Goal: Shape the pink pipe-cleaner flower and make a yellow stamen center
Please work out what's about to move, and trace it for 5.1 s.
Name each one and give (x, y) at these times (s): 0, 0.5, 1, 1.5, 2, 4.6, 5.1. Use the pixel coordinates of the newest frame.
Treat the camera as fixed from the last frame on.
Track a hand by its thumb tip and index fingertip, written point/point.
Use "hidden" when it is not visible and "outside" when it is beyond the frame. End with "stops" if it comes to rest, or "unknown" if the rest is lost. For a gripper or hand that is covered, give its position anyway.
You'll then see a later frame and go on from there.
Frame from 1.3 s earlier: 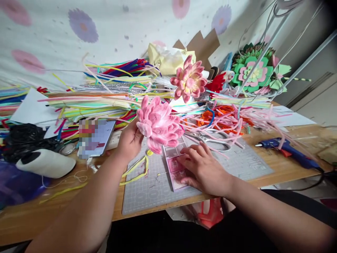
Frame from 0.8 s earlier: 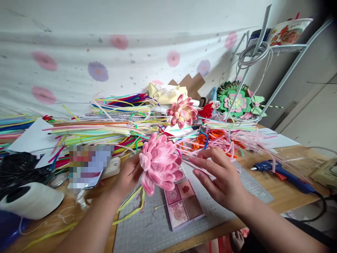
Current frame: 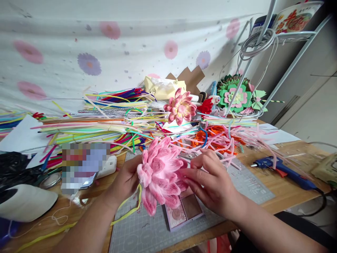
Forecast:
pink pipe-cleaner flower: (162, 174) (159, 164) (157, 155) (157, 156) (157, 162) (166, 171) (164, 169)
left hand: (151, 166)/(160, 160) (148, 164)/(154, 155) (147, 161)/(153, 152) (145, 159)/(153, 150) (148, 164)/(154, 157) unknown
right hand: (187, 177)/(181, 173) (193, 167)/(193, 169) (171, 234)/(166, 194) (171, 232)/(170, 204) (181, 183)/(175, 166) (186, 160)/(184, 159) (191, 163)/(190, 164)

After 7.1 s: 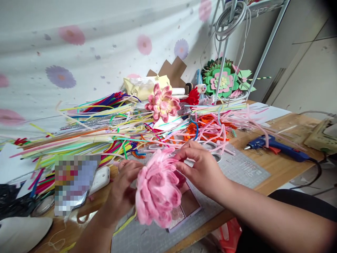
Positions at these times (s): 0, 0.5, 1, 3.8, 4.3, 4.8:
pink pipe-cleaner flower: (158, 187) (161, 192) (138, 153) hidden (143, 164) (143, 168)
right hand: (171, 162)/(174, 164) (171, 163)/(174, 164) (172, 203)/(172, 185) (175, 219)/(171, 196) (174, 175)/(160, 165) (170, 176)/(158, 155)

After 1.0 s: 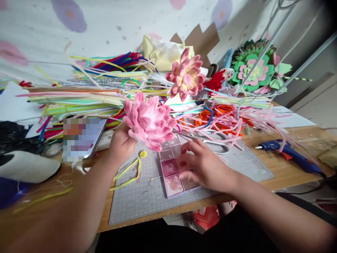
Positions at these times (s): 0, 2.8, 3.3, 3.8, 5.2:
pink pipe-cleaner flower: (149, 122) hidden (152, 133) (155, 137) (152, 128)
right hand: (177, 174)/(177, 160) (174, 188)/(173, 169) (195, 147)/(182, 133) (189, 148)/(180, 124) (162, 207)/(161, 178)

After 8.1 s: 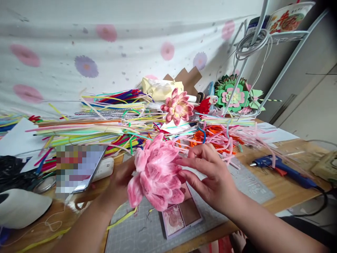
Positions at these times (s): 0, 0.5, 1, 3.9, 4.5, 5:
pink pipe-cleaner flower: (156, 173) (158, 177) (159, 176) (144, 150) (153, 175) (151, 168)
right hand: (182, 171)/(175, 164) (175, 176)/(175, 170) (178, 170)/(182, 172) (174, 219)/(170, 196) (189, 166)/(179, 163) (185, 174)/(184, 172)

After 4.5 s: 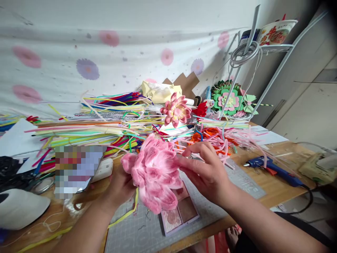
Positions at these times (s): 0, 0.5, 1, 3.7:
pink pipe-cleaner flower: (154, 173) (151, 167) (148, 163) (143, 154)
right hand: (186, 165)/(177, 162) (183, 172)/(182, 170) (181, 176)/(176, 174) (176, 222)/(171, 196)

